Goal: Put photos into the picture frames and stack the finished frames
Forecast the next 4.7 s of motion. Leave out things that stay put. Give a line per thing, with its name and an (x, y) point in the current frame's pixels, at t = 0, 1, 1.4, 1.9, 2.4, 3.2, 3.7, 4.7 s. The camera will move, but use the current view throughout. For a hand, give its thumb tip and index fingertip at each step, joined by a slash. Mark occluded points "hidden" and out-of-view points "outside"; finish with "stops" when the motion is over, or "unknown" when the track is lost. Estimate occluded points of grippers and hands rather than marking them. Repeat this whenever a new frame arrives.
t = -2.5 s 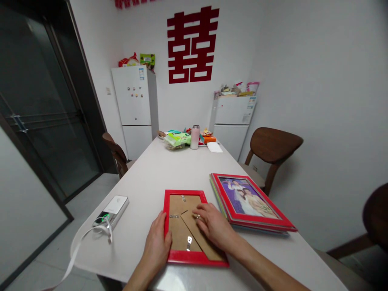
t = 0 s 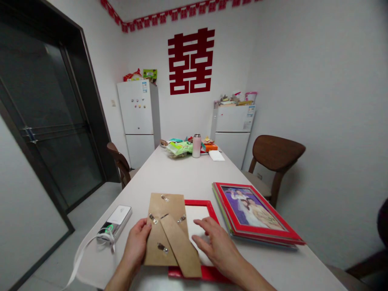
brown frame backing board: (168, 228) (149, 235) (149, 235) (149, 235) (149, 235) (149, 235) (149, 235) (152, 236)
photo of couple in red dress and dark suit: (198, 229) (198, 230) (175, 215) (169, 232) (168, 233) (178, 211) (200, 234) (197, 237)
left hand: (153, 221)/(156, 222) (190, 253)/(184, 224) (175, 232)/(173, 211) (149, 243)/(148, 227) (150, 246)/(149, 228) (170, 225)/(173, 217) (154, 243)/(150, 226) (148, 264)/(144, 237)
right hand: (197, 236)/(193, 223) (216, 228)/(218, 209) (216, 231)/(214, 211) (218, 238)/(214, 228) (190, 231)/(188, 218) (194, 217)/(194, 211) (209, 222)/(201, 211) (203, 222)/(208, 213)

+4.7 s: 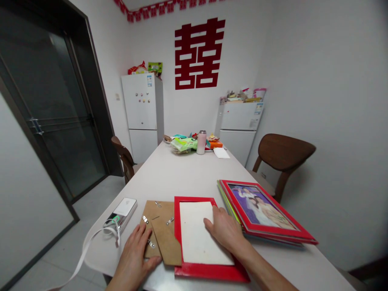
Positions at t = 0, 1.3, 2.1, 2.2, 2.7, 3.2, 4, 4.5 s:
brown frame backing board: (158, 229) (200, 224) (200, 230) stops
left hand: (154, 255)/(150, 229) (193, 260)/(186, 226) (189, 252)/(194, 244) (191, 254)/(194, 250) (202, 275)/(193, 258) (199, 275)/(192, 260) (199, 273)/(191, 260) (196, 273)/(192, 258)
right hand: (209, 218)/(214, 209) (221, 244)/(208, 229) (220, 226)/(214, 224) (218, 223)/(213, 224) (219, 227)/(214, 230) (201, 252)/(196, 253) (205, 262)/(202, 263) (183, 220)/(183, 226)

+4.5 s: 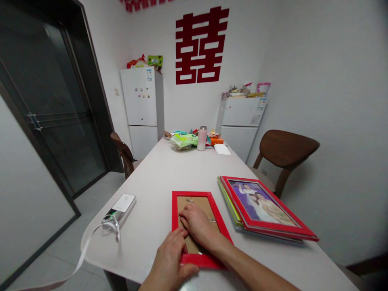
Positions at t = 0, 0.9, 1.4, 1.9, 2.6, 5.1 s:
red picture frame: (198, 226) (198, 225) (203, 213) (252, 186) (271, 195) (235, 177)
brown frame backing board: (198, 226) (197, 225) (201, 213) hidden hidden hidden
photo of couple in red dress and dark suit: hidden hidden hidden (249, 185) (269, 194) (232, 175)
stack of framed photos with purple wedding portrait: (262, 205) (262, 205) (262, 205) (262, 205) (262, 205) (220, 183)
left hand: (194, 269)/(191, 253) (195, 270)/(191, 244) (205, 250)/(199, 243) (262, 214)/(238, 190) (267, 213)/(250, 199) unknown
right hand: (182, 216)/(182, 222) (192, 196)/(193, 198) (228, 207)/(220, 203) (260, 201)/(252, 191) (288, 196)/(282, 188) (229, 196)/(238, 171)

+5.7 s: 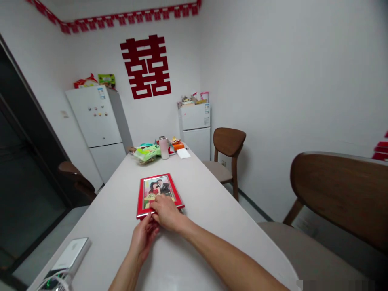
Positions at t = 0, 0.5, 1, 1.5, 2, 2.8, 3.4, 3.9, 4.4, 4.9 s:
red picture frame: (158, 192) (172, 213) (179, 263) (166, 242) (167, 248) stops
brown frame backing board: hidden hidden (178, 263) (167, 242) (169, 248) (166, 247) (166, 247) (166, 247) (167, 248) (131, 253)
photo of couple in red dress and dark suit: (158, 191) (174, 214) hidden hidden hidden hidden hidden hidden hidden (166, 247)
left hand: (154, 216)/(157, 216) (160, 243)/(154, 245) outside (191, 280)/(195, 265) (148, 258)/(144, 236) (147, 259)/(144, 238) (146, 259)/(143, 237) (147, 260)/(144, 237) (149, 258)/(145, 238) (115, 254)/(119, 252)
right hand: (154, 215)/(152, 211) (172, 218)/(176, 196) (202, 255)/(192, 232) (190, 233)/(185, 227) (187, 235)/(180, 228) (150, 240)/(151, 244) (162, 220)/(159, 218) (170, 277)/(163, 276) (173, 250)/(168, 235) (167, 242)/(166, 227)

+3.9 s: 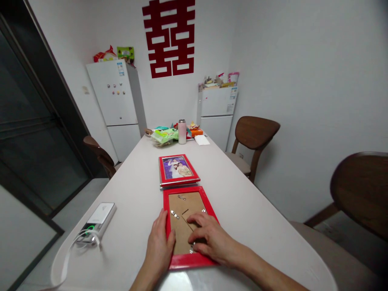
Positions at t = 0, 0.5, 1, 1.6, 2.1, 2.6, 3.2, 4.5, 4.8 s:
red picture frame: (189, 222) (189, 222) (189, 222) (201, 224) (203, 220) (201, 222) (200, 226) stops
brown frame backing board: (189, 222) (190, 224) (157, 222) (146, 228) (142, 230) stops
photo of couple in red dress and dark suit: hidden hidden (192, 223) (201, 223) (189, 209) (168, 223) (171, 223) (201, 221) (201, 225)
left hand: (171, 230)/(167, 211) (173, 229)/(167, 212) (144, 220)/(146, 219) (135, 228)/(130, 215) (195, 239)/(197, 209) (152, 241)/(149, 225) (175, 256)/(170, 225) (192, 255)/(189, 227) (186, 259)/(183, 228)
right hand: (195, 248)/(189, 246) (197, 226)/(191, 213) (194, 219)/(191, 205) (217, 210)/(214, 193) (213, 206)/(214, 186) (219, 211)/(216, 201) (180, 218)/(176, 214) (209, 205)/(206, 201) (208, 209)/(209, 199)

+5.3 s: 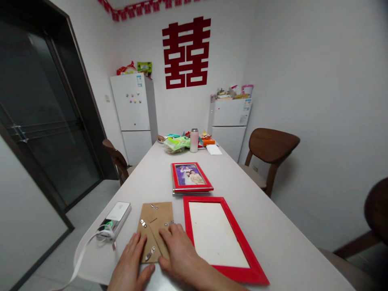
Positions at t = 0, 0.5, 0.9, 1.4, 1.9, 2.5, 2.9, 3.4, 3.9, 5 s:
red picture frame: (214, 234) (214, 234) (214, 234) (212, 227) (210, 226) (208, 225) (208, 226) (208, 226) (208, 228) (206, 230)
brown frame backing board: (156, 230) (192, 216) (214, 231) (212, 227) (210, 227) (208, 225) (208, 226) (208, 226) (208, 228) (206, 230)
left hand: (147, 262)/(146, 239) (188, 252)/(184, 221) (212, 264)/(204, 230) (220, 277)/(205, 237) (213, 278)/(207, 254) (208, 275)/(204, 257) (207, 273)/(203, 255) (206, 273)/(206, 258) (205, 276)/(204, 256) (212, 283)/(204, 242)
right hand: (161, 261)/(159, 235) (219, 244)/(204, 222) (245, 254)/(225, 237) (230, 228)/(222, 221) (224, 217)/(221, 220) (216, 247)/(210, 248) (217, 263)/(209, 256) (192, 218)/(192, 223) (196, 206)/(196, 209) (199, 198)/(200, 200)

